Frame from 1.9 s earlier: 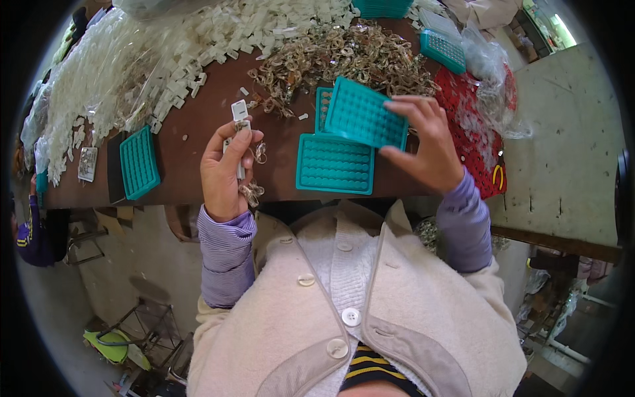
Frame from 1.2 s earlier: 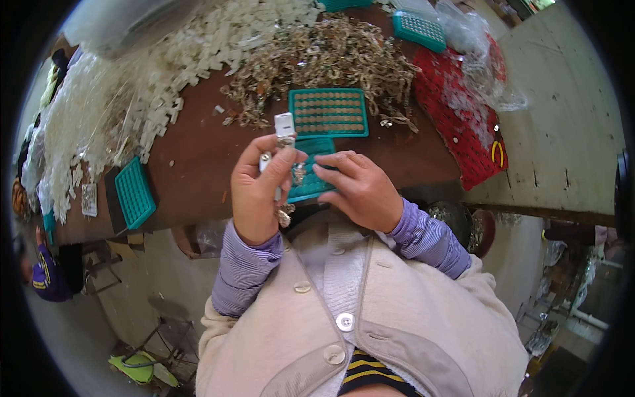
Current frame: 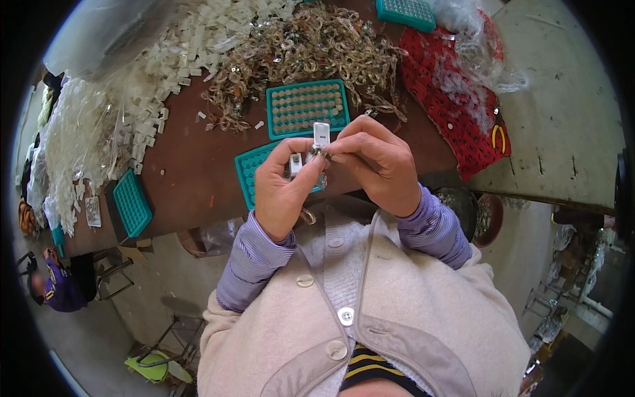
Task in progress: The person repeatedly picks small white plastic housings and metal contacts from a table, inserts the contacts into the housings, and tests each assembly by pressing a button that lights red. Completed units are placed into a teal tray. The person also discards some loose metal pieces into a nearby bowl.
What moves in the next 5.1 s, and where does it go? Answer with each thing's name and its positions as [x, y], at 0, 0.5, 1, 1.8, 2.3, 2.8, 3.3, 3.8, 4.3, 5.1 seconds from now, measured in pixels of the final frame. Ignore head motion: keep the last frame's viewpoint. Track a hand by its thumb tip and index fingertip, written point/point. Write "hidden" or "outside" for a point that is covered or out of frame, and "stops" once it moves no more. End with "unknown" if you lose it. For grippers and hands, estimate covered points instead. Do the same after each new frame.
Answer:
white housing with LED wire: [320, 142] [332, 144] [351, 148] [401, 134] [395, 130] [388, 151] [315, 127] [309, 139] [284, 157] [258, 161]
white housing with bundled wire: [296, 164] [306, 167] [318, 163] [377, 160] [370, 160] [355, 183] [327, 156] hidden hidden hidden
coiled LED wire with metal contact: hidden hidden hidden hidden hidden hidden [368, 107] [350, 139] [335, 139] [314, 139]
left hand: [324, 160]/[319, 145] [338, 167]/[330, 151] [341, 160]/[344, 150] [395, 129]/[397, 136] [390, 127]/[398, 120] [381, 149]/[386, 151] [296, 102]/[332, 127] [344, 133]/[338, 122] [315, 142]/[309, 121] [167, 123]/[161, 120]
right hand: [336, 157]/[337, 149] [345, 153]/[345, 144] [362, 140]/[369, 130] [433, 139]/[441, 131] [435, 121]/[439, 122] [394, 158]/[406, 156] [373, 110]/[377, 104] [348, 137]/[355, 114] [344, 144]/[351, 134] [321, 137]/[321, 135]

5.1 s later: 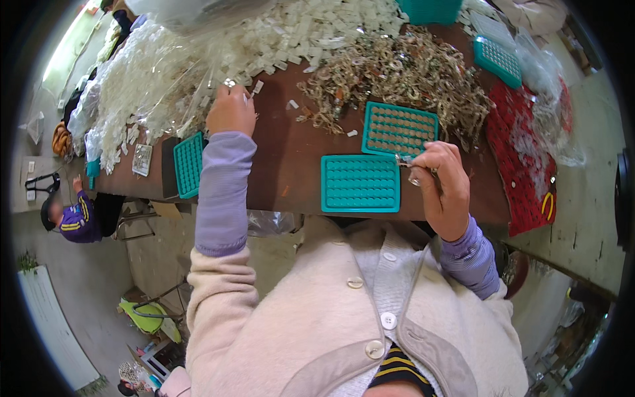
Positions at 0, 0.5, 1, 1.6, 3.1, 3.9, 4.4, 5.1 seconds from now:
white housing with LED wire: [357, 172] [342, 170] [345, 188] [349, 176] [345, 162] [369, 172] [384, 184] [379, 178]
white hinged plastic housing: hidden [393, 161] [392, 168] [386, 159] [378, 141] [404, 151] [418, 166] [412, 162]
coiled LED wire with metal contact: [408, 167] [413, 175] [404, 184] [398, 177] [393, 177] [413, 185] [414, 200] [417, 200]
left hand: [251, 99]/[245, 94] [380, 156]/[381, 141] [371, 161]/[379, 149] [388, 179]/[380, 160] [373, 152]/[377, 148] [398, 165]/[399, 152] [417, 190]/[416, 172] [412, 184]/[409, 166]
right hand: [414, 167]/[416, 166] [416, 165]/[415, 164] [410, 168]/[407, 165] [403, 184]/[405, 186] [432, 144]/[430, 140] [428, 169]/[430, 163] [423, 180]/[428, 169] [428, 168]/[440, 158]

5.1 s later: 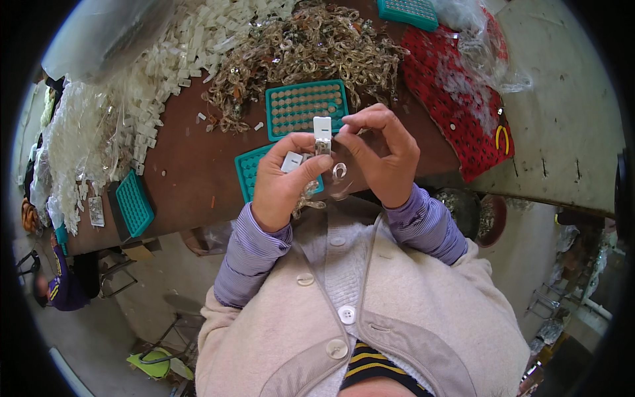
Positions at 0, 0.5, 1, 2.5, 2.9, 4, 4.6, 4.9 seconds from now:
white housing with LED wire: [292, 163] [274, 160] [257, 158] [258, 161] [263, 160] [308, 165] [352, 131] [343, 132]
white hinged plastic housing: [322, 135] [304, 111] [284, 127] [277, 127] [283, 128] [344, 150] [382, 127] [376, 124]
coiled LED wire with metal contact: [339, 173] [321, 170] [302, 168] [300, 164] [305, 167] [351, 180] [401, 151] [399, 138]
left hand: [327, 158]/[322, 141] [307, 125]/[295, 108] [291, 151]/[283, 128] [283, 145]/[281, 130] [293, 149]/[289, 133] [336, 158]/[339, 150] [373, 123]/[374, 126] [369, 124]/[374, 115]
right hand: [340, 136]/[346, 121] [341, 121]/[343, 118] [335, 126]/[333, 122] [320, 118]/[314, 112] [324, 123]/[320, 121] [354, 146]/[363, 140] [434, 132]/[440, 124] [453, 114]/[457, 111]

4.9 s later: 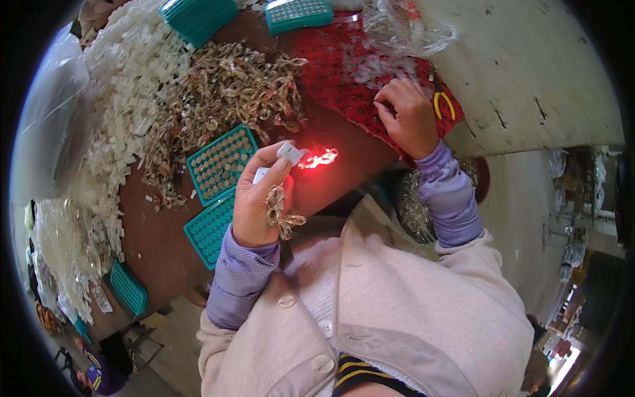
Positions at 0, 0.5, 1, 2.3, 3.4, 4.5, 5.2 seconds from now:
white housing with LED wire: [260, 176] [265, 193] [226, 225] hidden hidden hidden hidden
white hinged plastic housing: [290, 154] [298, 173] [223, 191] [219, 219] [68, 239] hidden hidden
coiled LED wire with metal contact: [317, 159] [312, 207] [224, 224] [252, 219] hidden hidden hidden
coiled LED wire with metal contact: hidden hidden [278, 165] [276, 189] [259, 185] [264, 200] [283, 209]
left hand: [280, 159]/[286, 145] [293, 178]/[298, 169] [209, 190]/[226, 175] [239, 195]/[237, 188] [70, 213]/[69, 214] [127, 172]/[124, 162] [132, 167]/[125, 141]
right hand: [375, 105]/[378, 99] [316, 179]/[318, 177] [284, 144]/[297, 138] [275, 184]/[272, 175] [257, 194]/[250, 192] [261, 205]/[256, 203] [277, 210]/[274, 206]

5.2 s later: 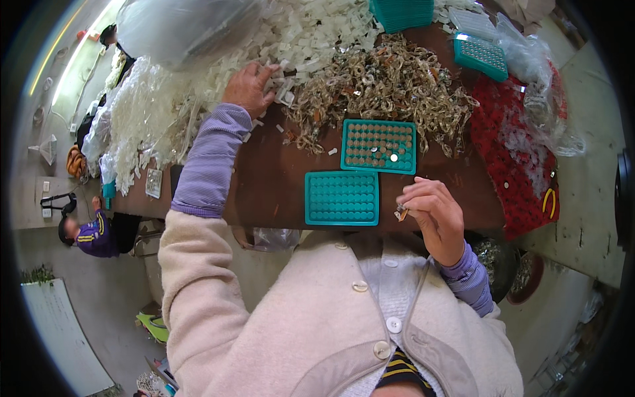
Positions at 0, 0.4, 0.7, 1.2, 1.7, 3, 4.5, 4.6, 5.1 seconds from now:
white hinged plastic housing: hidden hidden [289, 105] [319, 157] [334, 170] [374, 198] [384, 196] [379, 190] [361, 156]
coiled LED wire with metal contact: [402, 211] [397, 209] [385, 205] [347, 204] [363, 193] [390, 213] [388, 233] [384, 231] [365, 193]
left hand: [268, 92]/[275, 66] [267, 129]/[259, 106] [289, 111]/[275, 108] [316, 169]/[320, 154] [339, 186]/[338, 168] [378, 210]/[376, 195] [377, 212]/[379, 205] [373, 207]/[377, 197] [350, 173]/[359, 157]
right hand: [407, 210]/[409, 206] [401, 211]/[402, 206] [392, 204]/[389, 201] [361, 197]/[361, 197] [366, 192]/[370, 194] [399, 213]/[401, 213] [390, 225]/[393, 221] [386, 218]/[387, 214] [395, 156]/[393, 151]

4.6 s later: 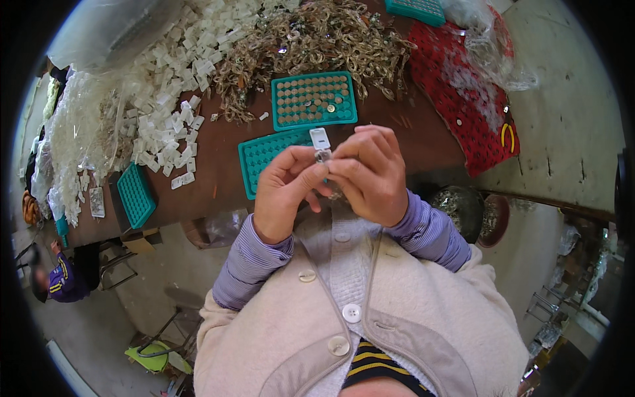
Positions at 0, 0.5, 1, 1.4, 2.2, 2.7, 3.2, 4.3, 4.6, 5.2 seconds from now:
white hinged plastic housing: [320, 145] [295, 114] [329, 124] [293, 118] [332, 128] [331, 139] [344, 143] [395, 140] [395, 123] [408, 138]
coiled LED wire with metal contact: [334, 189] [305, 152] [303, 153] [302, 154] [338, 168] [327, 174] [344, 185] [402, 157] [414, 151] [402, 169]
left hand: [317, 165]/[320, 154] [286, 134]/[293, 116] [332, 151]/[326, 123] [289, 134]/[295, 124] [334, 149]/[332, 130] [323, 153]/[330, 139] [347, 167]/[346, 141] [392, 142]/[390, 143] [389, 119]/[391, 121] [408, 146]/[408, 131]
right hand: [334, 173]/[334, 168] [332, 109]/[329, 103] [340, 141]/[338, 132] [336, 119]/[330, 105] [341, 139]/[340, 126] [346, 135]/[343, 110] [360, 155]/[356, 133] [394, 156]/[415, 147] [444, 128]/[456, 115] [419, 138]/[417, 124]

